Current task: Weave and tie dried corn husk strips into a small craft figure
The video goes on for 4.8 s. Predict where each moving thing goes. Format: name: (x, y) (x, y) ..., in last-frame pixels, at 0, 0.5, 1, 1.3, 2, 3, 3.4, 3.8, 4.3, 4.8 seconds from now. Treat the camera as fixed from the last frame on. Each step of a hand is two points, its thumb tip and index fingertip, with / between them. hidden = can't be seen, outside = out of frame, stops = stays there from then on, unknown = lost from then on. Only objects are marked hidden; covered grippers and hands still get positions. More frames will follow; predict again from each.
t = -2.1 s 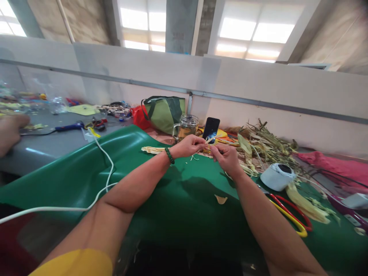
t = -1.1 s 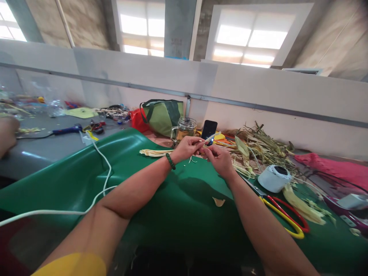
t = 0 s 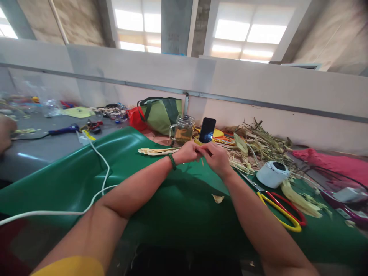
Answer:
left hand: (202, 156)/(199, 160) (208, 155)/(201, 159) (204, 152)/(202, 153) (201, 140)/(203, 148) (207, 143)/(202, 152) (200, 144)/(196, 150) (197, 146)/(194, 150) (198, 146)/(194, 152) (201, 147)/(193, 155) (202, 148)/(194, 154)
right hand: (200, 149)/(201, 150) (202, 146)/(201, 148) (200, 148)/(195, 149) (222, 142)/(216, 142) (201, 153)/(201, 159) outside outside outside (363, 202)/(362, 207) outside

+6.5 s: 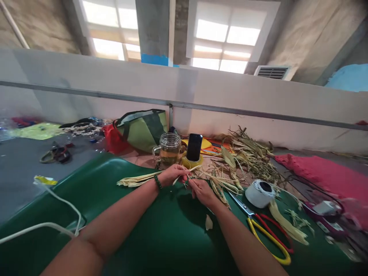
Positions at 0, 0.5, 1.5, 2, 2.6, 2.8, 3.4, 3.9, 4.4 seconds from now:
small knotted corn husk figure: (187, 173) (187, 176) (197, 182) (198, 182) (191, 175) (192, 175) (190, 184) (192, 186) (194, 176)
left hand: (193, 170)/(188, 176) (195, 174)/(191, 180) (203, 186)/(197, 192) (202, 184)/(197, 191) (194, 172)/(195, 176) (197, 175)/(192, 180) (191, 188)/(191, 192) (195, 187)/(195, 192) (196, 177)/(196, 175)
right hand: (189, 178)/(189, 192) (187, 181)/(192, 195) (203, 168)/(201, 178) (202, 168)/(202, 177) (194, 174)/(195, 184) (192, 178)/(191, 183) (192, 178)/(190, 177) (193, 177)/(195, 182) (200, 172)/(201, 177)

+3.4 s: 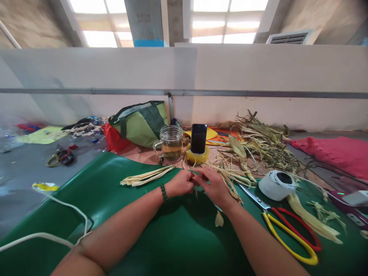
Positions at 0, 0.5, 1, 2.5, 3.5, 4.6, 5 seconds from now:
small knotted corn husk figure: (195, 179) (197, 182) (199, 171) (197, 178) (198, 178) (195, 173) (194, 173)
left hand: (197, 184)/(197, 188) (201, 183)/(202, 188) (201, 172)/(202, 170) (199, 180)/(200, 187) (200, 180)/(200, 187) (198, 171)/(197, 175) (198, 169)/(195, 175)
right hand: (197, 174)/(195, 173) (198, 173)/(200, 177) (205, 166)/(207, 171) (197, 173)/(199, 172) (198, 169)/(199, 171) (197, 172)/(198, 177) (196, 173)/(197, 177)

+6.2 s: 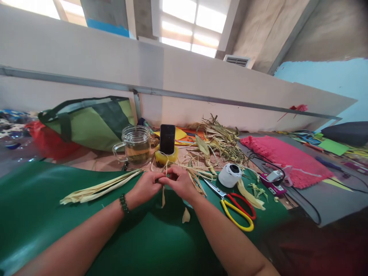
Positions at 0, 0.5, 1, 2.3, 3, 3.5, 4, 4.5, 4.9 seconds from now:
small knotted corn husk figure: (164, 179) (165, 178) (165, 181) (162, 174) (164, 177) (161, 173) (160, 174) (162, 171) (159, 170)
left hand: (165, 182)/(165, 189) (166, 181)/(167, 187) (167, 184)/(170, 187) (164, 165)/(167, 175) (170, 175)/(165, 181) (167, 167)/(164, 174) (167, 172)/(164, 177) (167, 172)/(165, 173) (163, 167)/(159, 171)
right hand: (164, 173)/(168, 175) (167, 170)/(168, 181) (165, 172)/(170, 180) (169, 171)/(169, 174) (171, 171)/(173, 183) (175, 165)/(175, 176) (164, 181)/(164, 183) (166, 177)/(167, 177) (176, 166)/(177, 168)

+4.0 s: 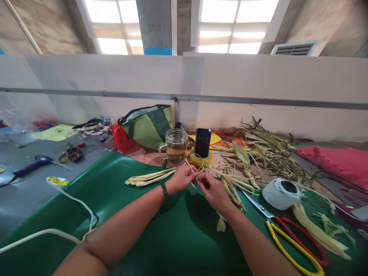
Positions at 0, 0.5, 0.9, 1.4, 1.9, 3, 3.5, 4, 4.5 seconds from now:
small knotted corn husk figure: (195, 174) (198, 172) (195, 170) (204, 176) (202, 176) (201, 176) (202, 178) (200, 173) (199, 177)
left hand: (203, 173)/(198, 178) (204, 174)/(200, 174) (200, 167)/(195, 171) (206, 183)/(207, 183) (206, 182)/(202, 187) (206, 179)/(206, 181) (206, 182)/(206, 179) (204, 177)/(203, 174) (198, 176)/(202, 181)
right hand: (199, 181)/(198, 183) (201, 178)/(202, 178) (212, 169)/(212, 171) (207, 171)/(208, 176) (202, 179)/(202, 181) (202, 178)/(201, 178) (209, 172)/(208, 176) (208, 171)/(208, 171) (206, 173)/(205, 176)

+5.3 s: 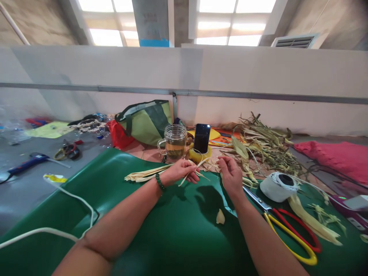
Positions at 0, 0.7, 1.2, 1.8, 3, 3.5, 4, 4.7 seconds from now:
small knotted corn husk figure: (194, 169) (195, 167) (196, 165) (196, 166) (203, 169) (202, 171) (200, 170) (208, 171)
left hand: (201, 166)/(199, 174) (199, 160)/(198, 168) (202, 164)/(201, 165) (202, 166)/(199, 166) (207, 174)/(204, 177) (207, 174)/(208, 176) (206, 171)/(205, 174) (207, 175)/(209, 183)
right hand: (219, 160)/(215, 164) (205, 169)/(206, 178) (207, 167)/(208, 175) (212, 163)/(213, 176) (204, 170)/(204, 172) (205, 172)/(203, 173) (201, 175)/(199, 175) (210, 167)/(212, 162)

